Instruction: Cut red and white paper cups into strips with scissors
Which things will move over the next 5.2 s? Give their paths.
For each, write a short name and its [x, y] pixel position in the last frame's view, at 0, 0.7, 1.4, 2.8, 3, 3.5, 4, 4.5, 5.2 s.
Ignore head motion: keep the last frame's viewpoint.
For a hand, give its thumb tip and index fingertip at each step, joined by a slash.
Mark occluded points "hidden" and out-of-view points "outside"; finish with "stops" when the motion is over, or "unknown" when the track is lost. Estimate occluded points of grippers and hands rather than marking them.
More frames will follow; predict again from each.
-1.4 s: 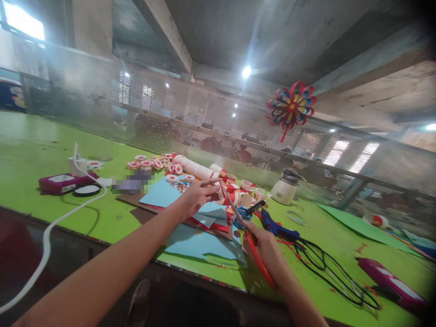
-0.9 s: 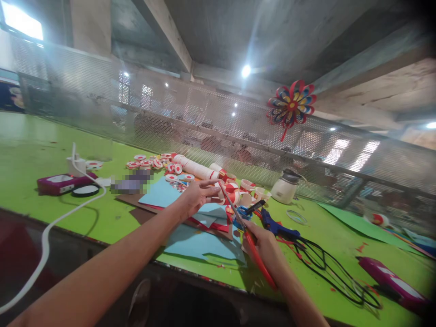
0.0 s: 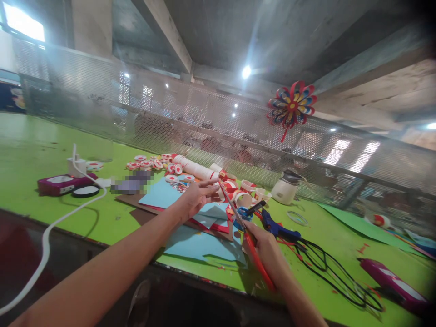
red and white paper cup: [223, 192] [221, 193] [220, 195] [218, 195] [218, 195] [217, 196] [217, 199] stops
left hand: [221, 187]/[223, 183] [222, 187]/[223, 182] [219, 185]/[223, 182] [222, 189]/[222, 185] [223, 189]/[222, 185] [224, 191]/[223, 185] [220, 187]/[221, 182] [224, 191]/[222, 186] [218, 184]/[216, 175]
right hand: [245, 239]/[233, 222] [243, 236]/[232, 223] [244, 238]/[233, 226] [245, 238]/[234, 226] [247, 239]/[235, 231] [245, 239]/[235, 222] [247, 240]/[236, 225] [246, 240]/[238, 220] [247, 240]/[237, 222]

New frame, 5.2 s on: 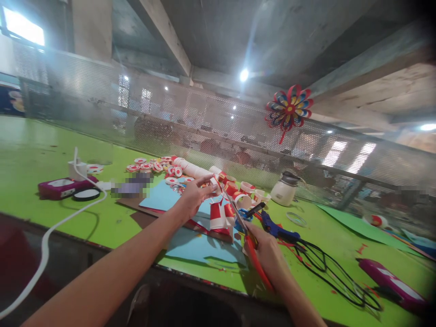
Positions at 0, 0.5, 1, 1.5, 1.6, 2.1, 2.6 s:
red and white paper cup: [218, 204] [220, 199] [221, 204] [221, 206] [223, 208] stops
left hand: [219, 186]/[217, 177] [218, 185]/[216, 183] [220, 188]/[218, 187] [220, 189]/[217, 181] [221, 191]/[217, 181] [220, 190]/[218, 183] [218, 190]/[223, 188]
right hand: [247, 241]/[238, 224] [248, 238]/[239, 222] [246, 239]/[238, 224] [247, 240]/[237, 227] [246, 240]/[238, 227] [250, 240]/[245, 219] [252, 242]/[245, 220]

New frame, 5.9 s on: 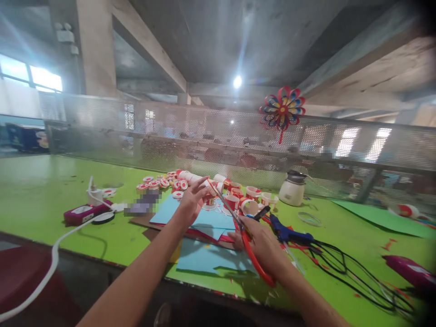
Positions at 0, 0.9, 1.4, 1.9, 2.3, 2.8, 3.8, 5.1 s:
red-handled scissors: [238, 223] [244, 235] [244, 238] stops
red and white paper cup: [206, 187] [218, 193] [218, 196] stops
left hand: [210, 189]/[209, 177] [217, 200]/[218, 190] [218, 201]/[219, 190] [218, 200]/[218, 189] [218, 200]/[219, 190] [218, 201]/[219, 190] [215, 198]/[218, 190] [219, 201]/[219, 192]
right hand: [232, 233]/[235, 221] [237, 242]/[240, 227] [237, 242]/[240, 229] [246, 242]/[242, 227] [248, 245]/[241, 228] [250, 246]/[239, 231] stops

